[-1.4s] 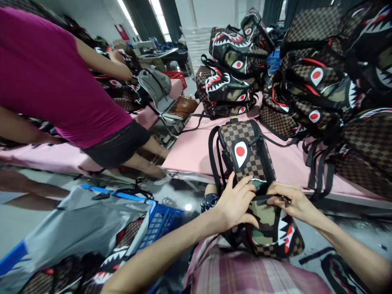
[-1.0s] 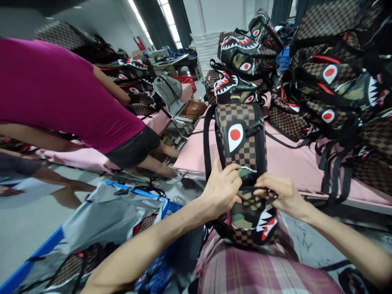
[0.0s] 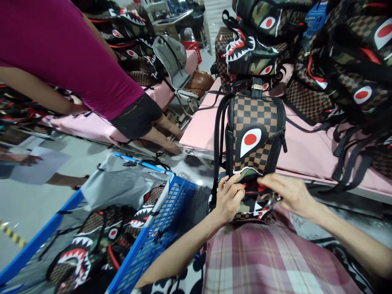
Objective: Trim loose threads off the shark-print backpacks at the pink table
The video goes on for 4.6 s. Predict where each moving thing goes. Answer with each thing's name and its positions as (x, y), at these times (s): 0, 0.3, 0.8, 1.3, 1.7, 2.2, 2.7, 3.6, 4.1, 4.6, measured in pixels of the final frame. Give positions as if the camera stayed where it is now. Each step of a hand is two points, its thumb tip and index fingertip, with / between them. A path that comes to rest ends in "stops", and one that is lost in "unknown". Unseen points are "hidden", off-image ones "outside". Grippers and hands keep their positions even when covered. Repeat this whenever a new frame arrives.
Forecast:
checkered and camouflage shark-print backpack: (254, 157) (255, 159) (256, 160) (256, 159) (256, 159) (257, 159) (261, 155) (215, 171) (255, 155) (261, 169)
small black thread snips: (273, 201) hidden hidden hidden hidden hidden (268, 216) (260, 160) (257, 206) (280, 161)
left hand: (238, 190)/(244, 194) (241, 191)/(247, 194) (240, 192)/(248, 194) (240, 193)/(248, 194) (240, 193)/(248, 193) (251, 195)/(251, 188) (251, 201)/(253, 204) unknown
right hand: (265, 192)/(260, 181) (262, 173)/(257, 173) (248, 179)/(252, 179) (251, 177)/(255, 177) (251, 177)/(255, 178) (268, 175)/(261, 166) (271, 201)/(265, 202) (252, 158)/(246, 162) (247, 195)/(242, 194) (279, 160)/(265, 154)

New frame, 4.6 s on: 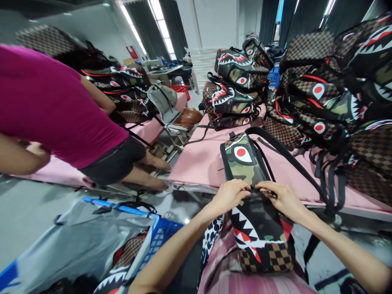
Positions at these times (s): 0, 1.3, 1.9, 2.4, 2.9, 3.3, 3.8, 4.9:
checkered and camouflage shark-print backpack: (254, 204) (266, 194) (271, 195) (263, 195) (279, 197) (276, 147) (269, 140) (245, 166)
small black thread snips: (269, 194) (291, 217) (280, 204) (271, 195) (307, 248) (327, 208) (298, 157) (309, 126)
left hand: (249, 193)/(252, 192) (263, 217)/(260, 206) (263, 222)/(268, 231) (248, 176)/(245, 167) (268, 135)/(260, 145) (261, 147)/(257, 156) (262, 149)/(259, 152) unknown
right hand: (269, 192)/(256, 187) (285, 216)/(275, 209) (290, 230)/(285, 233) (278, 193)/(268, 186) (293, 227)/(283, 228) (303, 185)/(300, 178) (290, 139)/(282, 131) (286, 128)/(280, 122)

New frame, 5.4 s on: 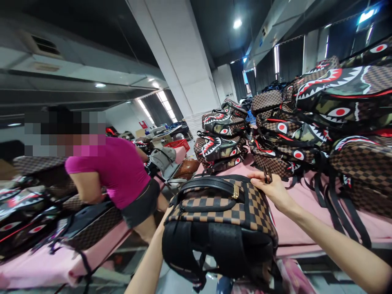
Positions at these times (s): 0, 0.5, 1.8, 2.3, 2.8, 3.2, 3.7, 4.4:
checkered and camouflage shark-print backpack: (219, 230) (222, 235) (230, 244) (236, 208) (241, 210) (244, 214) (239, 209) (230, 213)
small black thread snips: (268, 176) (268, 188) (241, 190) (254, 168) (267, 166) (272, 154) (279, 181) (257, 162)
right hand: (251, 181)/(246, 177) (253, 188)/(247, 188) (239, 188)/(239, 187) (247, 177)/(244, 163) (252, 170)/(255, 172) (261, 157)/(266, 160) (275, 181)/(265, 177) (240, 160)/(247, 170)

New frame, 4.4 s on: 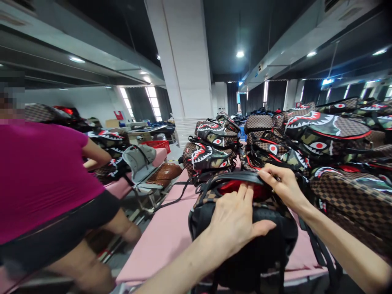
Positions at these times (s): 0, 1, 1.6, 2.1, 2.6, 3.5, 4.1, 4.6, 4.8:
checkered and camouflage shark-print backpack: (244, 230) (251, 238) (256, 239) (259, 242) (257, 235) (245, 230) (246, 234) (250, 274) (239, 263)
small black thread snips: (277, 178) hidden (261, 172) (263, 174) (268, 179) (276, 187) (284, 199) (261, 225) (253, 233)
left hand: (271, 222)/(254, 186) (222, 176)/(224, 183) (230, 180)/(229, 188) (277, 239)/(262, 237) (256, 211)/(242, 204) (219, 208)/(229, 216) (239, 225)/(239, 214) (223, 188)/(233, 189) (219, 233)/(229, 234)
right hand: (260, 174)/(262, 185) (235, 174)/(243, 178) (253, 182)/(258, 187) (253, 180)/(260, 189) (269, 171)/(267, 179) (263, 196)/(256, 193) (269, 209)/(265, 206) unknown

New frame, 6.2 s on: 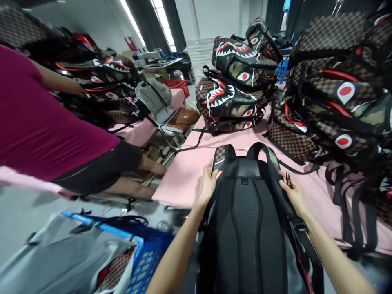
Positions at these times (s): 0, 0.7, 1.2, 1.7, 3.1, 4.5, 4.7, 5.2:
checkered and camouflage shark-print backpack: (252, 225) (244, 199) (253, 201) (259, 215) (244, 212) (261, 239) (261, 236) (261, 232)
small black thread snips: (288, 180) (283, 177) (309, 185) (325, 200) (279, 199) (267, 220) (269, 212) (275, 202)
left hand: (219, 170)/(216, 164) (241, 144)/(243, 135) (273, 145)/(264, 151) (238, 168)/(237, 151) (221, 153)/(223, 163) unknown
right hand: (280, 180)/(279, 172) (277, 177)/(276, 167) (296, 187)/(294, 191) (307, 195)/(305, 201) (272, 208)/(263, 197) (275, 211)/(267, 214) (273, 206)/(269, 209) (272, 199)/(267, 197)

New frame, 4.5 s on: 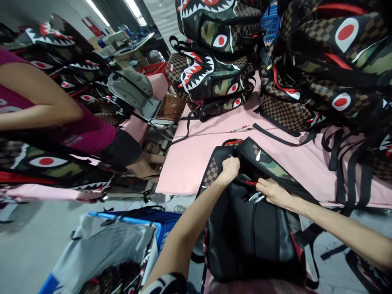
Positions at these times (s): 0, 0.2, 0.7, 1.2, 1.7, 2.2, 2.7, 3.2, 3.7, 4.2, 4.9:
checkered and camouflage shark-print backpack: (252, 214) (254, 211) (254, 207) (254, 208) (253, 206) (252, 209) (250, 212) (247, 206) (249, 209) (251, 210) (248, 210)
small black thread snips: (258, 196) (260, 189) (265, 179) hidden hidden hidden hidden hidden hidden hidden (254, 164)
right hand: (265, 187)/(258, 191) (264, 182)/(260, 186) (262, 177)/(257, 175) (256, 166)/(256, 164) (250, 167)/(250, 166) (254, 167)/(252, 164) (256, 184)/(255, 183) (246, 182)/(246, 183) (246, 181)/(246, 182) (246, 181)/(247, 182) (246, 168)/(244, 162)

